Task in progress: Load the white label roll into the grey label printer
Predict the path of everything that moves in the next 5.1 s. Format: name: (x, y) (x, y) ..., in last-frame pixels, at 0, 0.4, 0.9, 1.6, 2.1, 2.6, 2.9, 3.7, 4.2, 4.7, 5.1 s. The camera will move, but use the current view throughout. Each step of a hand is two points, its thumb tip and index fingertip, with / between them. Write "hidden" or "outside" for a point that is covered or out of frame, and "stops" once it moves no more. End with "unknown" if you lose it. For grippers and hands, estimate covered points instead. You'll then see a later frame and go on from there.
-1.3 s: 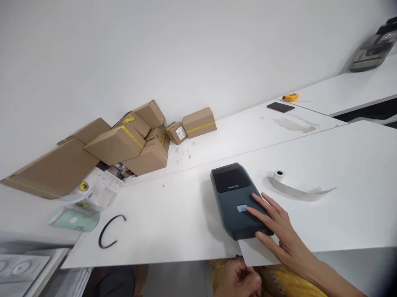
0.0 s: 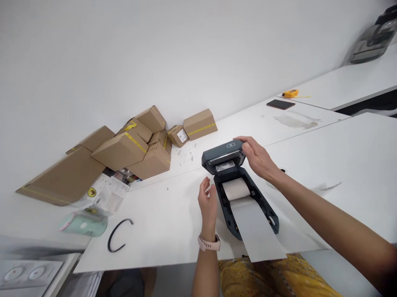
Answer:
wide white label roll: (236, 190) (236, 190) (236, 190) (236, 190) (234, 189) (233, 190) (238, 189) (259, 172) stops
narrow white paper roll with black core: (283, 172) (283, 172) (283, 172) (283, 172) (283, 172) (283, 172) hidden hidden (281, 173) (277, 190) (234, 188)
left hand: (212, 183)/(208, 177) (220, 187)/(214, 180) stops
right hand: (242, 142)/(233, 140) (227, 123)/(225, 135) (246, 143)/(244, 138) (232, 134)/(231, 128) (235, 197)/(224, 183) (236, 200)/(223, 185) (251, 200)/(226, 179) (266, 180)/(251, 168) (287, 169)/(273, 169) (265, 187)/(262, 181) (236, 195)/(232, 189)

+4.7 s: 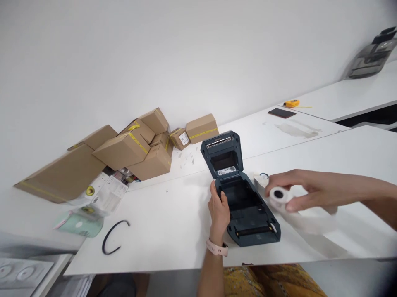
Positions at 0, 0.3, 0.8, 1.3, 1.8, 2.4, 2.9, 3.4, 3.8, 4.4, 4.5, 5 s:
grey label printer: (236, 187) (237, 188) (236, 188) (236, 187) (238, 188) (238, 188) (238, 188) (238, 188) (238, 188) (238, 188) (238, 187) (245, 201)
narrow white paper roll with black core: (280, 197) (236, 193) (237, 195) stops
left hand: (222, 191)/(215, 181) (221, 192)/(215, 182) (224, 192)/(216, 183) (226, 192)/(217, 183) (231, 223)/(241, 211) (251, 248)/(260, 250) (251, 248)/(260, 251) (253, 253)/(263, 255) (252, 255)/(264, 257) (208, 140)/(207, 136) (209, 139)/(211, 138) (241, 236)/(242, 222)
right hand: (268, 194)/(265, 188) (238, 200)/(234, 194) unknown

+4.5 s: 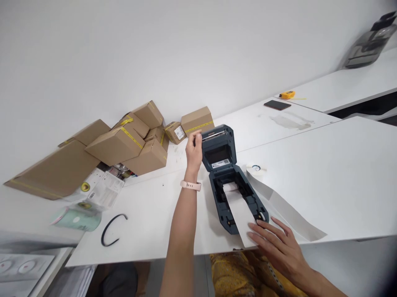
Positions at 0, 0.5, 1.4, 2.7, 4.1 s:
grey label printer: (230, 180) (236, 193) (237, 197) (236, 199) (231, 187)
left hand: (200, 133)/(203, 132) (231, 225)/(232, 213) (225, 211)/(209, 200) (260, 234)/(265, 252) (210, 182)/(207, 178)
right hand: (265, 242)/(249, 236) (268, 241)/(253, 238) (251, 199)/(253, 185) (258, 216)/(245, 205) (231, 137)/(223, 140)

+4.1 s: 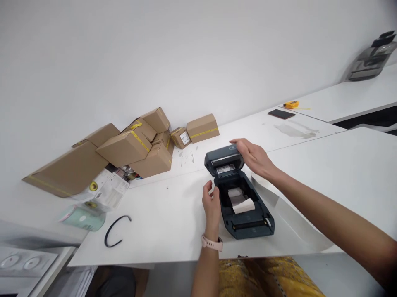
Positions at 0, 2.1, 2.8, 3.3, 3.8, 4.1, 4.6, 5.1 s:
wide white label roll: (261, 177) (261, 177) (262, 176) (237, 185) (231, 190) stops
narrow white paper roll with black core: (235, 195) (283, 180) hidden hidden hidden (282, 179) stops
left hand: (215, 186)/(212, 181) (220, 187)/(211, 176) (221, 187)/(212, 176) (221, 187)/(211, 177) (218, 187)/(213, 177) (219, 186)/(217, 178) (224, 188)/(224, 182) (227, 192)/(221, 181)
right hand: (237, 141)/(229, 145) (282, 184)/(278, 178) (265, 184)/(259, 170) (244, 196)/(229, 179) (242, 197)/(225, 186) (239, 201)/(226, 188) (233, 201)/(221, 186) (228, 196)/(223, 187)

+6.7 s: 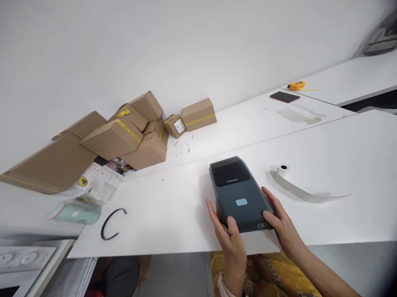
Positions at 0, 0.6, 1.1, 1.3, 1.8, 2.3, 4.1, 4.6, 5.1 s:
left hand: (225, 217)/(209, 203) (226, 217)/(213, 201) (240, 223)/(212, 204) (243, 222)/(211, 202) (242, 222)/(212, 203) (236, 223)/(216, 204) (220, 225)/(214, 207) (220, 223)/(214, 208) (215, 222)/(211, 204)
right hand: (263, 207)/(262, 189) (265, 213)/(262, 193) (256, 237)/(252, 250) (254, 239)/(261, 266) (266, 244)/(276, 273) (256, 216)/(243, 203) (276, 208)/(264, 193) (272, 212)/(264, 194) (281, 204)/(263, 185)

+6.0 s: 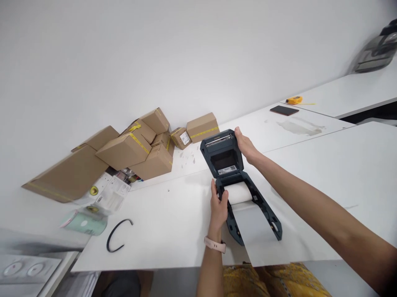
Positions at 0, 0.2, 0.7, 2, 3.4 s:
wide white label roll: (238, 193) (238, 193) (235, 194) (268, 180) (263, 182)
narrow white paper roll with black core: (288, 179) (288, 179) (288, 179) hidden (289, 241)
left hand: (225, 190)/(212, 180) (224, 190)/(213, 179) (222, 189)/(220, 181) (235, 187)/(215, 177) (224, 191)/(214, 178)
right hand: (234, 126)/(224, 138) (237, 129)/(230, 135) (240, 200)/(226, 187) (276, 192)/(260, 175) (293, 250)/(278, 236)

